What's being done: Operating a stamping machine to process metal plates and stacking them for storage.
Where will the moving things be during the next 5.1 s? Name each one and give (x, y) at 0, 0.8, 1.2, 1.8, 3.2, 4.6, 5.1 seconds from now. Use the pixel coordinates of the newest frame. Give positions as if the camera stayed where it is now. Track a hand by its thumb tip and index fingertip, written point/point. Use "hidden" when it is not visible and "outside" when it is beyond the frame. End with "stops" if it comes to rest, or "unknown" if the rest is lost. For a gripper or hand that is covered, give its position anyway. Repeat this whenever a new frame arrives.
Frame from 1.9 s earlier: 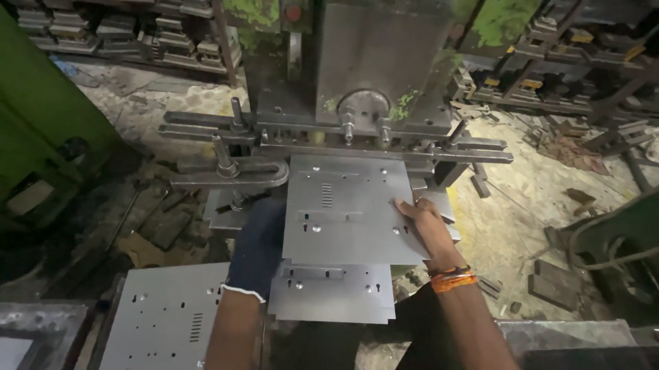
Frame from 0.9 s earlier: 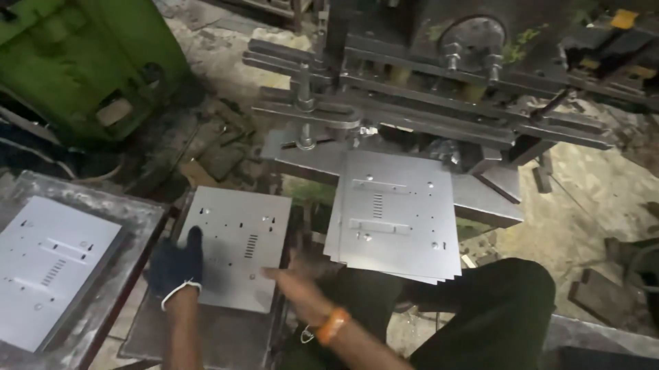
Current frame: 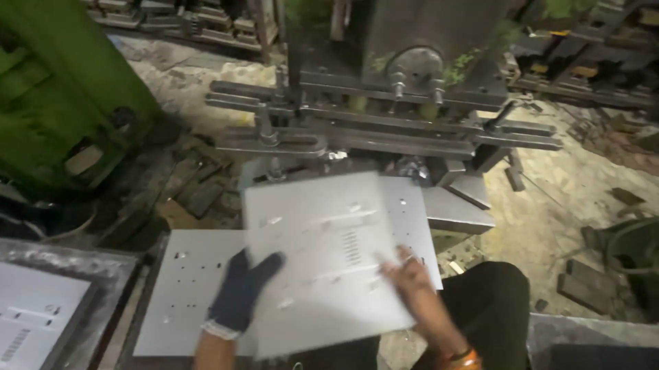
perforated metal plate: (324, 263) (384, 184) (386, 185) (399, 261) (387, 182) (374, 260) (374, 260)
perforated metal plate: (187, 293) (187, 293) (187, 293) (187, 293) (187, 293) (197, 289) (350, 255)
left hand: (277, 257)/(281, 250) (345, 162)/(346, 159) (345, 164)/(345, 157) (316, 189)/(373, 203) (252, 218)/(255, 221) (168, 280)/(157, 307) (305, 268)/(302, 235)
right hand: (389, 266)/(388, 268) (435, 191)/(427, 185) (436, 191)/(427, 187) (389, 227)/(388, 175) (441, 179)/(436, 186) (218, 304)/(227, 288) (404, 250)/(406, 247)

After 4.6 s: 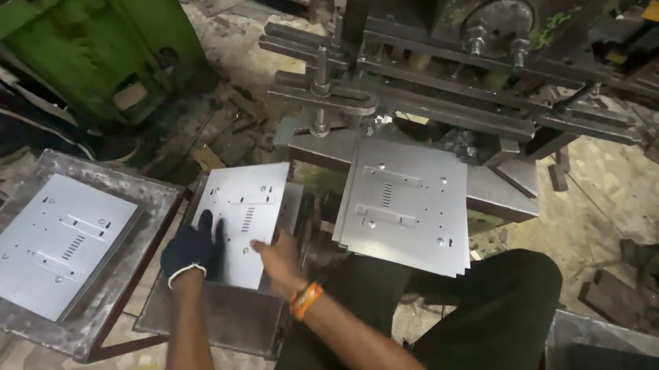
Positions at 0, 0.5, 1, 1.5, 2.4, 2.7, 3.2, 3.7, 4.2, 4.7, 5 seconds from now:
perforated metal plate: (239, 224) (403, 211) (456, 153) (453, 154) (420, 235) (449, 203) (453, 156) (448, 158) (443, 156) (441, 174) (430, 206)
left hand: (206, 214)/(193, 237) (347, 221)/(345, 190) (398, 137)/(399, 133) (393, 136)/(395, 132) (389, 197)/(404, 183) (389, 201)/(396, 186) (399, 132)/(400, 129) (368, 127)/(380, 125) (233, 175)/(240, 179) (219, 215)/(207, 231) (222, 217)/(202, 223)
right hand: (253, 243)/(261, 231) (446, 222)/(447, 220) (500, 158)/(497, 171) (497, 162)/(496, 176) (409, 189)/(404, 138) (492, 188)/(528, 163) (511, 158)/(508, 158) (500, 158)/(496, 168) (497, 160)/(494, 165) (496, 185)/(489, 184) (458, 189)/(468, 178)

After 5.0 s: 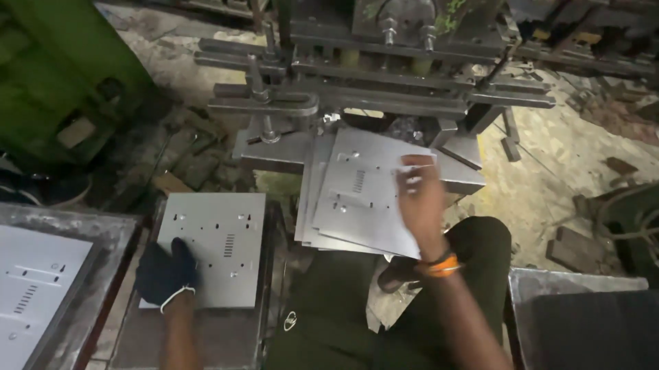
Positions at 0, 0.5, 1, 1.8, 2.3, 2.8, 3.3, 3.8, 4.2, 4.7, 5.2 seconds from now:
perforated metal plate: (375, 192) (385, 229) stops
perforated metal plate: (209, 249) (211, 249) (203, 252) (344, 198) (388, 143) (380, 143) (376, 148) (369, 233) (401, 176) (386, 148) (388, 147)
left hand: (179, 240)/(159, 249) (180, 237)/(161, 251) (176, 240)/(154, 251) (300, 206)/(299, 188) (343, 128)/(343, 119) (335, 127)/(336, 123) (330, 130)/(332, 128) (319, 171)/(348, 171) (355, 176)/(363, 158) (337, 123)/(343, 121) (262, 167)/(269, 167)
right hand: (397, 172)/(404, 161) (224, 282)/(241, 264) (215, 292)/(221, 275) (395, 203)/(404, 201) (434, 144)/(431, 144) (428, 144)/(424, 144) (419, 144)/(433, 137) (378, 181)/(379, 132) (448, 166)/(466, 147) (441, 144)/(446, 139) (442, 146)/(445, 135)

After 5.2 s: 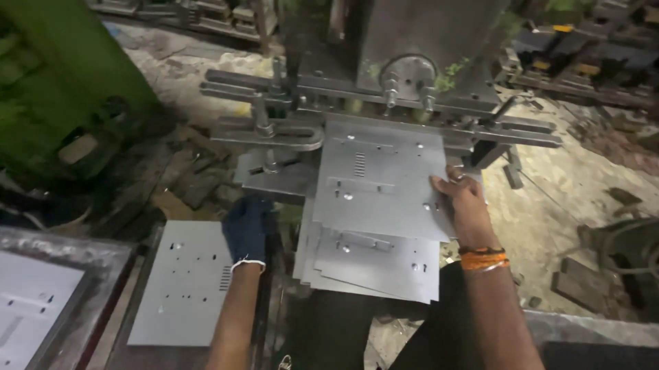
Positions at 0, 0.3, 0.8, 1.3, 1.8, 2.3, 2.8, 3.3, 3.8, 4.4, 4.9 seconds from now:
perforated metal plate: (383, 178) (376, 182) (371, 231) (367, 241) stops
perforated metal plate: (191, 283) (191, 283) (191, 283) (191, 283) (191, 283) (191, 283) (190, 290) (185, 284) (312, 260) (381, 178) (381, 179)
left hand: (255, 197)/(262, 196) (267, 232)/(251, 214) (265, 233)/(258, 225) (265, 245)/(251, 225) (257, 248)/(250, 225) (138, 264)/(134, 271) (165, 290)/(122, 305) (163, 292)/(120, 299) (257, 283)/(254, 253) (335, 176)/(339, 169) (329, 171)/(331, 163)
right hand: (437, 179)/(441, 167) (431, 188)/(427, 177) (425, 228)/(424, 213) (368, 252)/(368, 229) (246, 338)/(246, 308) (242, 330)/(243, 326) (207, 348)/(209, 331) (198, 330)/(218, 308) (375, 285)/(388, 293) (433, 184)/(432, 184) (431, 182)/(424, 181)

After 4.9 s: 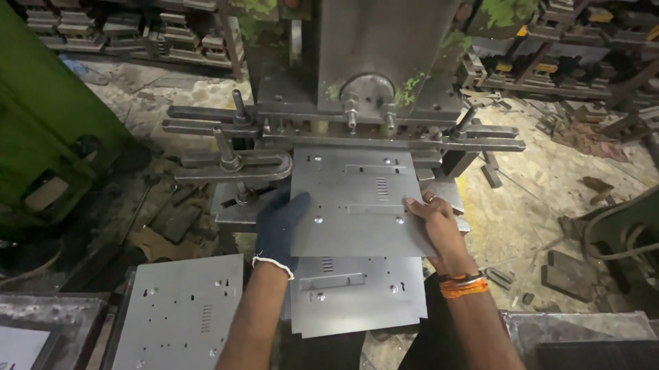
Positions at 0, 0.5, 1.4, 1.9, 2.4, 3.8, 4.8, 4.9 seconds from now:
perforated metal plate: (358, 200) (355, 229) (364, 215) (355, 204) (354, 206) (330, 285) stops
perforated metal plate: (181, 317) (181, 317) (181, 317) (181, 317) (181, 317) (181, 317) (158, 325) (168, 322)
left hand: (305, 198)/(307, 189) (304, 227)/(309, 216) (319, 187)/(332, 183) (285, 188)/(302, 186) (228, 244)/(251, 221) (147, 304)/(168, 267) outside (105, 365)/(105, 362)
right hand: (408, 199)/(402, 198) (401, 228)/(408, 218) (417, 213)/(412, 212) (405, 197)/(401, 198) (404, 203)/(401, 196) (223, 360)/(225, 335) (176, 358)/(186, 331) (191, 349)/(199, 320)

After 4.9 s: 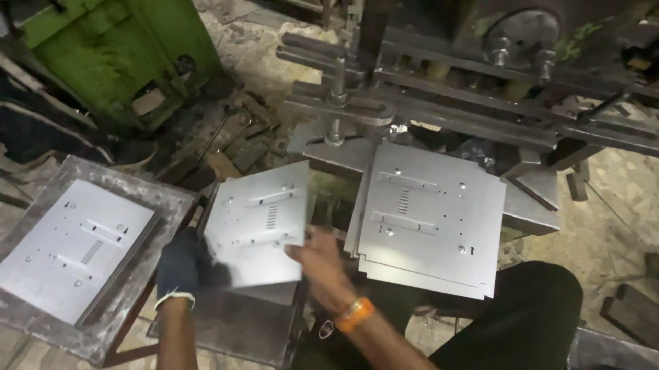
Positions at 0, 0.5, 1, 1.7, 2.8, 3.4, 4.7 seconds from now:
perforated metal plate: (257, 225) (440, 213) (459, 164) (453, 166) (455, 206) (454, 166) (433, 227)
left hand: (200, 245)/(199, 243) (393, 221)/(390, 180) (414, 155)/(415, 150) (411, 156)/(411, 147) (407, 216)/(418, 201) (402, 133)/(402, 129) (218, 239)/(209, 223)
right hand: (285, 249)/(290, 229) (497, 236)/(494, 256) (511, 169)/(510, 187) (506, 171)/(506, 192) (517, 204)/(528, 186) (518, 167)/(518, 179) (306, 269)/(318, 244)

